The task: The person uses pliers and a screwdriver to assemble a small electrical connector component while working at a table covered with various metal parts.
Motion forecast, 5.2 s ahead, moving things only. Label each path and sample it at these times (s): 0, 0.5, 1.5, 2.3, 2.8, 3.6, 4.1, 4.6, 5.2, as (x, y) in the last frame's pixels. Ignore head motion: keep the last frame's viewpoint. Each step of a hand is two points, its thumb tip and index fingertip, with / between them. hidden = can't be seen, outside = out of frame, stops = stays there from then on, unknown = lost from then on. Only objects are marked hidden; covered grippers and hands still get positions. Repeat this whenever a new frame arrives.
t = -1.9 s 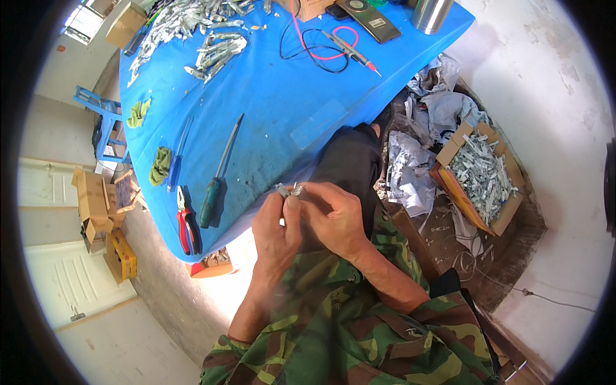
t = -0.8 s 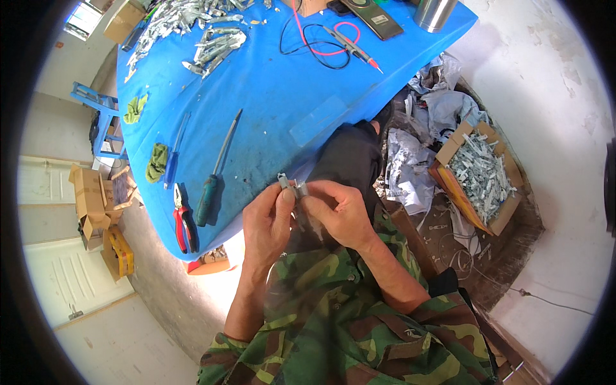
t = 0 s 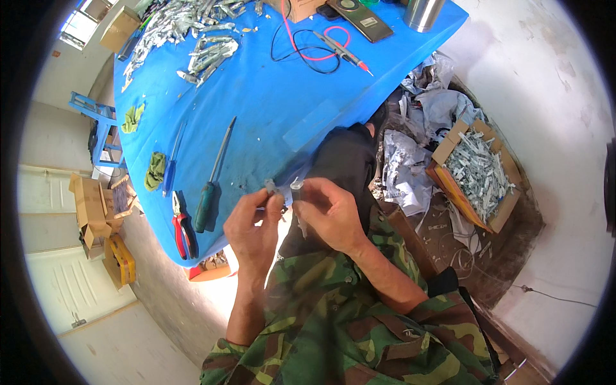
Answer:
long silver metal connector piece: (298, 200) (311, 199) (323, 181) (303, 206) (303, 213) (300, 204) (299, 212) (299, 210) (294, 213)
small silver metal fragment: (270, 187) (214, 173) hidden hidden hidden hidden hidden hidden hidden
left hand: (275, 199)/(270, 194) (190, 175)/(197, 170) (280, 183)/(280, 177) (292, 208)/(291, 201) (290, 203)/(294, 205) (282, 213)/(281, 199) (286, 214)/(286, 208) (283, 212)/(285, 206) (281, 215)/(283, 214)
right hand: (298, 204)/(299, 188) (306, 190)/(307, 182) (329, 180)/(313, 174) (311, 211)/(298, 214) (314, 215)/(302, 223) (306, 212)/(300, 205) (299, 220)/(296, 207) stops

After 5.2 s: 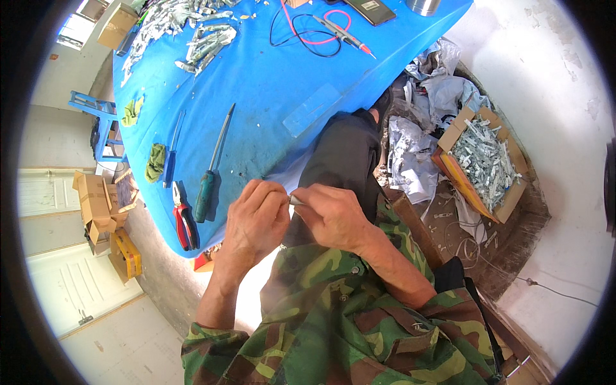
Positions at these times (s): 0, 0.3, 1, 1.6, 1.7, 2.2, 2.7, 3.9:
long silver metal connector piece: (295, 200) (296, 199) (298, 199) (308, 195) (305, 196) (303, 199) (296, 207) (318, 190)
left hand: (282, 203)/(283, 201) (284, 205)/(282, 201) (288, 205)/(283, 203) (284, 200)/(286, 190) (288, 202)/(291, 189) (290, 202)/(291, 197) (272, 195)/(272, 194) (263, 234)/(257, 235)
right hand: (299, 210)/(296, 195) (300, 207)/(297, 192) (309, 209)/(303, 196) (315, 201)/(312, 190) (309, 204)/(308, 190) (304, 208)/(305, 194) (303, 215)/(301, 204) (317, 207)/(316, 183)

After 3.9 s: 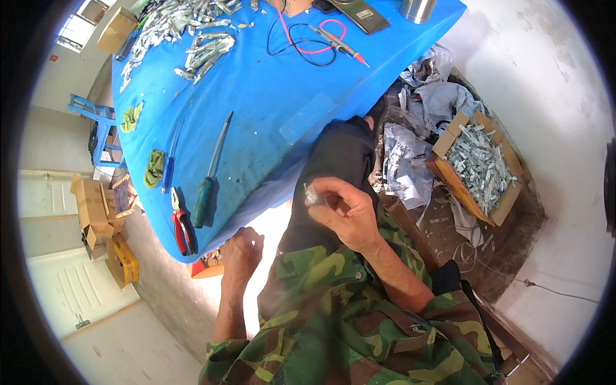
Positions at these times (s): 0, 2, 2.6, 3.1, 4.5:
long silver metal connector piece: (313, 196) (308, 215) (306, 215) (300, 202) (278, 209)
left hand: (260, 240)/(254, 241) (289, 206)/(291, 213) (280, 208)/(287, 209) (273, 214)/(280, 216) (274, 227)/(268, 213)
right hand: (312, 212)/(311, 189) (307, 227)/(307, 206) (305, 227)/(302, 207) (302, 218)/(298, 196) (292, 217)/(277, 193)

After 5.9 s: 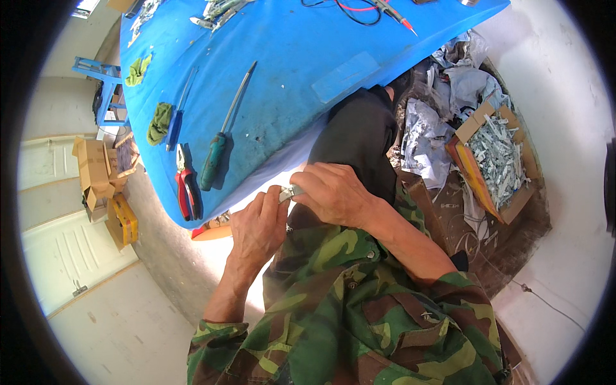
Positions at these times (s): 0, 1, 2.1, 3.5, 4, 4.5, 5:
left hand: (283, 202)/(279, 191) (284, 194)/(277, 178) (286, 196)/(285, 183) (283, 192)/(296, 203) (289, 188)/(302, 192) (291, 196)/(293, 199) (294, 194)/(293, 190)
right hand: (299, 200)/(298, 181) (296, 190)/(300, 176) (298, 190)/(305, 179) (293, 197)/(302, 186) (299, 191)/(307, 179) (305, 200)/(301, 187) (300, 197)/(309, 189)

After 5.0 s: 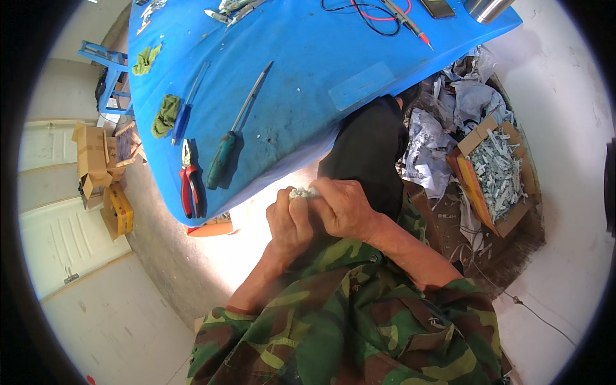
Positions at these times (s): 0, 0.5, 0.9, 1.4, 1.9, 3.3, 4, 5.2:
long silver metal connector piece: (306, 193) (310, 184) (315, 178) (312, 180) (307, 183) (303, 191) (312, 188) (310, 200)
left hand: (302, 198)/(300, 194) (309, 191)/(304, 169) (326, 182)/(317, 164) (326, 182)/(322, 169) (324, 184)/(318, 172) (318, 193)/(316, 174) (314, 198)/(310, 170) (303, 208)/(305, 192)
right hand: (308, 202)/(317, 195) (309, 192)/(319, 188) (309, 189)/(319, 184) (310, 202)/(310, 183) (324, 215)/(304, 185) (312, 205)/(304, 184) (319, 197)/(314, 177) (309, 210)/(316, 200)

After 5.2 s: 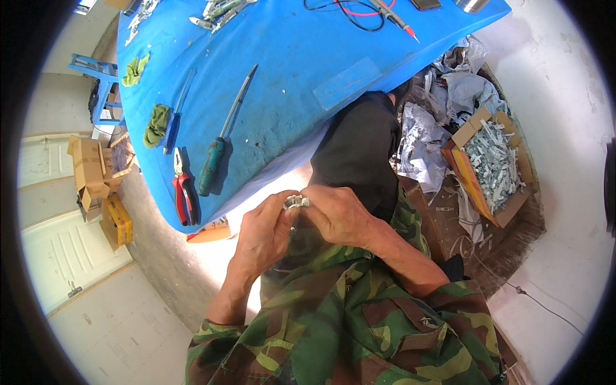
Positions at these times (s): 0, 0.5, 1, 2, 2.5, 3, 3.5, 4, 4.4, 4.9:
long silver metal connector piece: (302, 201) (305, 198) (304, 205) (314, 198) (310, 208) (314, 203) (303, 204) (315, 210) (315, 206) (317, 201)
small silver metal clip: (291, 202) (293, 199) (291, 207) (274, 205) (284, 201) (291, 206) (293, 205) (277, 203) (276, 200) (238, 186)
left hand: (295, 209)/(296, 194) (298, 205)/(294, 193) (293, 217)/(296, 197) (280, 215)/(279, 197) (295, 208)/(294, 199) (291, 208)/(291, 198) (289, 210)/(289, 199) (294, 206)/(288, 206) (291, 201)/(289, 202) (252, 186)/(247, 181)
right hand: (301, 211)/(308, 201) (303, 205)/(309, 194) (304, 221)/(310, 223) (310, 214)/(312, 199) (309, 222)/(311, 207) (310, 212)/(312, 195) (311, 211)/(308, 198) (307, 223)/(304, 206) (307, 218)/(302, 199) (312, 216)/(306, 195)

